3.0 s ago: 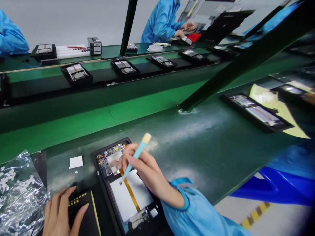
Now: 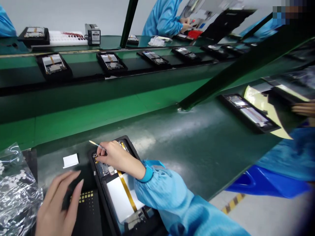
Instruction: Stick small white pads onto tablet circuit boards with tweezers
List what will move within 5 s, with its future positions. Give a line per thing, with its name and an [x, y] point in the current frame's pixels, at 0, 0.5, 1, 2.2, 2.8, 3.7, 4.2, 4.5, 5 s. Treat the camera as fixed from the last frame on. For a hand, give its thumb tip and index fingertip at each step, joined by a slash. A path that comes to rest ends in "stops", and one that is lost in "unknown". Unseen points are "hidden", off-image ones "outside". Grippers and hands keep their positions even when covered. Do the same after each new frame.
light blue tweezers with cream end: [98, 146] [100, 140] [96, 142] [115, 142] [109, 142] stops
right hand: [98, 158]/[98, 157] [99, 158]/[99, 152] [98, 156]/[97, 155] [112, 128]/[107, 147] [98, 147]/[104, 146] stops

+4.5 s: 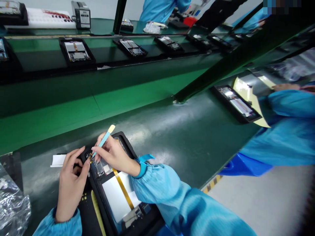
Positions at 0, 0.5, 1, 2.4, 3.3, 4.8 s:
light blue tweezers with cream end: [103, 140] [103, 141] [111, 134] [116, 156] [136, 180] [113, 137]
small white pad sheet: [58, 161] [58, 161] [61, 161] [77, 187] [89, 191] hidden
left hand: [89, 159]/[85, 148] [89, 158]/[85, 148] [62, 156]/[56, 148] [69, 181]/[71, 184] [80, 186]/[85, 194] [68, 172]/[60, 156]
right hand: [91, 148]/[98, 145] [91, 149]/[97, 146] [104, 134]/[108, 133] [106, 162]/[97, 167] [134, 182]/[111, 203] [105, 138]/[110, 138]

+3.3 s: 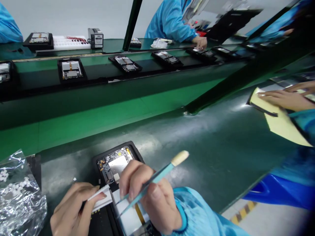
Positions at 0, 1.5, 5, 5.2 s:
light blue tweezers with cream end: [150, 185] [124, 146] hidden hidden
small white pad sheet: [101, 197] hidden [56, 174] [56, 174]
left hand: [94, 190]/[99, 198] [82, 176]/[76, 160] unknown
right hand: [148, 186]/[128, 203] [117, 147]/[121, 147] unknown

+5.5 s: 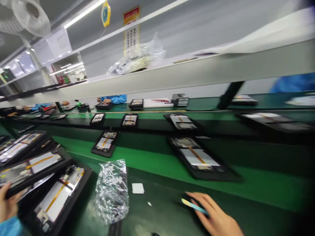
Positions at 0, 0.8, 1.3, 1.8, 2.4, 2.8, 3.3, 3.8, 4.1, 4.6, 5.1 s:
light blue tweezers with cream end: hidden outside outside outside [187, 215] [188, 218] [189, 212] stops
open tablet in black tray: [83, 205] outside outside outside outside stops

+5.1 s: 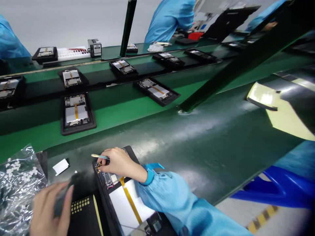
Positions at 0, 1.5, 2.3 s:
light blue tweezers with cream end: [101, 157] [99, 152] [93, 164]

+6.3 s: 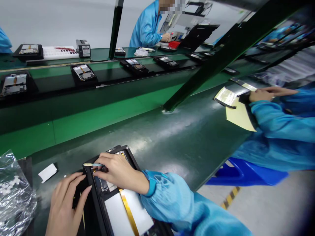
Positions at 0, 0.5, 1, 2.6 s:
black sheet with yellow stickers: [76, 210] [60, 209] stops
left hand: [87, 191]/[85, 178] [92, 170]/[92, 170] [92, 170]/[91, 169] [74, 192]/[74, 179]
right hand: [96, 174]/[96, 169] [96, 165]/[94, 167] [98, 164]/[96, 167] [97, 171]/[99, 170]

